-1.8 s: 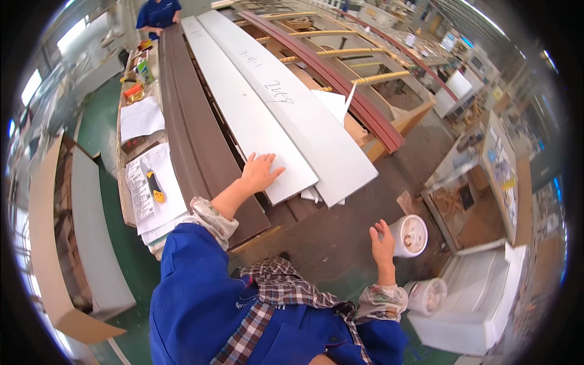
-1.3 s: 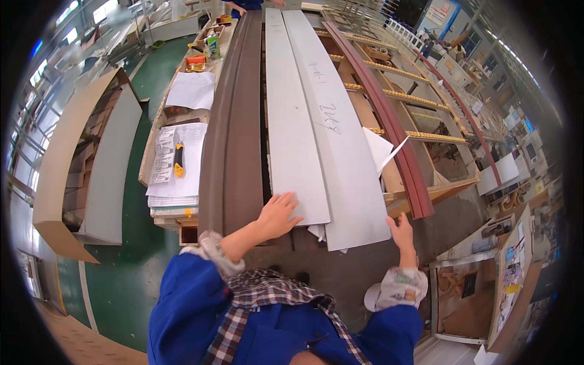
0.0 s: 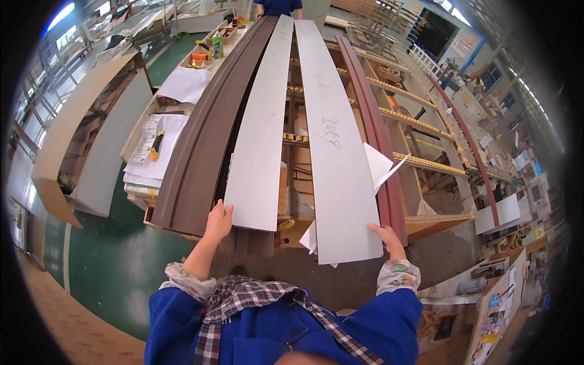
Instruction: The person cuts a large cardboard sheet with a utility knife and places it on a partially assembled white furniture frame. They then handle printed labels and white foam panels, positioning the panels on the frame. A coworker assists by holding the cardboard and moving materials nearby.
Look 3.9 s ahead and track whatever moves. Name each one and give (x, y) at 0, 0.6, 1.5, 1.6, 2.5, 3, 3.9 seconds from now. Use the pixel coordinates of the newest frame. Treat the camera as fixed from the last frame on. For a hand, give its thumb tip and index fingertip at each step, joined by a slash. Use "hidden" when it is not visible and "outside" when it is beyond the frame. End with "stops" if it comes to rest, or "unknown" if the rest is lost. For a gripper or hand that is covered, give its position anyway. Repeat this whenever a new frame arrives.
wide long white panel with handwriting: (334, 137) (326, 134) (313, 132) (314, 130) (323, 145) stops
left hand: (232, 205)/(220, 199) (238, 205)/(227, 201) (158, 185)/(153, 179) (148, 177)/(145, 173) (157, 147)/(160, 137) stops
right hand: (371, 226)/(376, 225) (295, 200)/(303, 181) (313, 219)/(323, 203) (311, 218)/(326, 204) (309, 221)/(330, 208) (306, 216)/(327, 208) (304, 218)/(326, 209)

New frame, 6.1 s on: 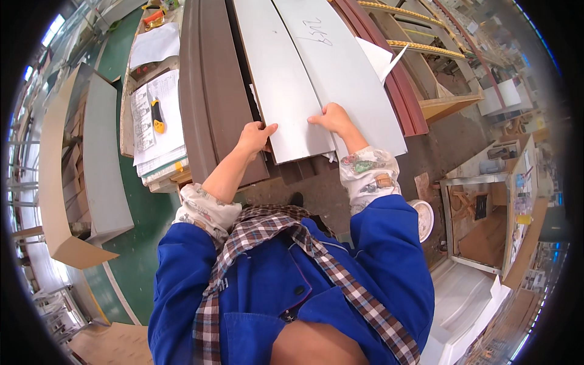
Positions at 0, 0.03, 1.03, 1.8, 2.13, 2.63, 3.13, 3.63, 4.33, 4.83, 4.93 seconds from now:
narrow long panel, white back and brown face: (276, 73) (278, 74) (281, 81) (285, 66) (291, 49) (289, 43) (291, 38) (244, 23) (73, 125) (58, 158) (57, 164)
wide long white panel with handwriting: (333, 59) (333, 59) (353, 56) (352, 14) stops
long brown grooved panel: hidden hidden hidden hidden hidden (325, 168) (337, 169) (285, 176) (120, 210) (90, 234) (87, 238)
small white foam sheet: (255, 99) (255, 99) (255, 99) (255, 99) (255, 99) (240, 101) (220, 105) (190, 112) hidden hidden hidden
left hand: (276, 123)/(273, 129) (278, 127)/(275, 133) (282, 141)/(274, 142) (294, 138)/(279, 134) (305, 130)/(284, 142) (311, 129)/(305, 145) (311, 128)/(310, 141) (223, 150)/(244, 153) (68, 210)/(88, 196) (67, 221)/(78, 212) (66, 225)/(77, 217)
right hand: (310, 119)/(325, 116) (312, 123)/(326, 120) (367, 135)/(378, 113) (323, 120)/(317, 132) (332, 119)/(327, 129) (335, 119)/(326, 129) (342, 112)/(331, 120) (307, 108)/(288, 106) (78, 195)/(92, 183) (73, 209)/(82, 203) (74, 212)/(83, 208)

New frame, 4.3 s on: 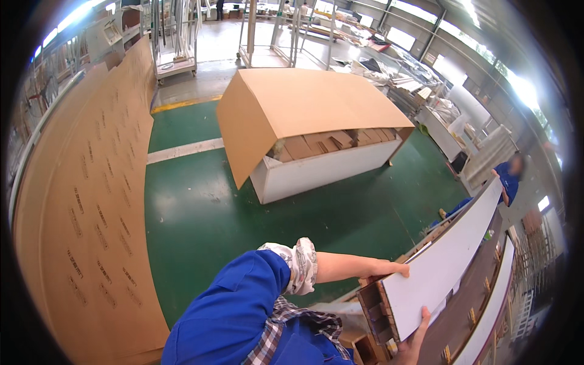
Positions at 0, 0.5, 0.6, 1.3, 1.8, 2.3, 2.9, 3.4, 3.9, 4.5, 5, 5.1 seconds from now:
narrow long panel, white back and brown face: (452, 254) (392, 167) (379, 156) (306, 93) (285, 78) (283, 84) (288, 84) (289, 86) (285, 84) (283, 113) (281, 108) (280, 106)
long brown grooved panel: (374, 310) (314, 215) (304, 201) (239, 116) (223, 104) (278, 76) (283, 77) stops
left hand: (409, 274)/(401, 283) (336, 182)/(336, 196) (324, 170)/(326, 186) (259, 106)/(260, 117) (242, 94)/(242, 108) (249, 103)/(245, 111) (249, 100)/(246, 100) (245, 108)/(245, 110) (249, 105)/(251, 107) (240, 107)/(241, 102) (239, 111)/(241, 111) (239, 108)/(241, 108)
right hand: (428, 309)/(417, 301) (357, 210)/(351, 212) (344, 198)/(339, 203) (267, 118)/(263, 126) (249, 109)/(247, 116) (247, 111)/(244, 118) (246, 116)/(255, 129) (239, 114)/(250, 123) (257, 109)/(249, 119) (257, 141)/(257, 147) (250, 138)/(251, 143) (248, 135)/(248, 140)

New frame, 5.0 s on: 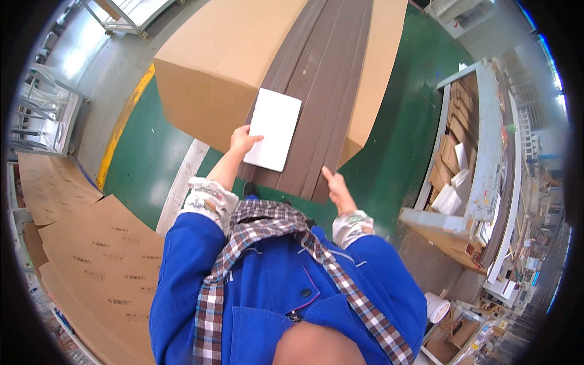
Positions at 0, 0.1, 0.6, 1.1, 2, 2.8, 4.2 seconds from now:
narrow long panel, white back and brown face: (333, 96) (330, 93) (324, 59) (331, 41) stops
small white foam sheet: (273, 130) (268, 126) (241, 98) (236, 142) (223, 186) (391, 263) (480, 269)
left hand: (262, 138)/(258, 130) (256, 133)/(252, 127) (240, 125)/(235, 117) (270, 138)/(262, 126) (231, 138)/(237, 136) (264, 144)/(284, 143) (356, 238)/(350, 235)
right hand: (324, 169)/(321, 168) (317, 168)/(315, 167) (292, 163)/(293, 167) (289, 152)/(286, 140) (276, 168)/(279, 153) (280, 188)/(289, 168) (445, 265)/(446, 258)

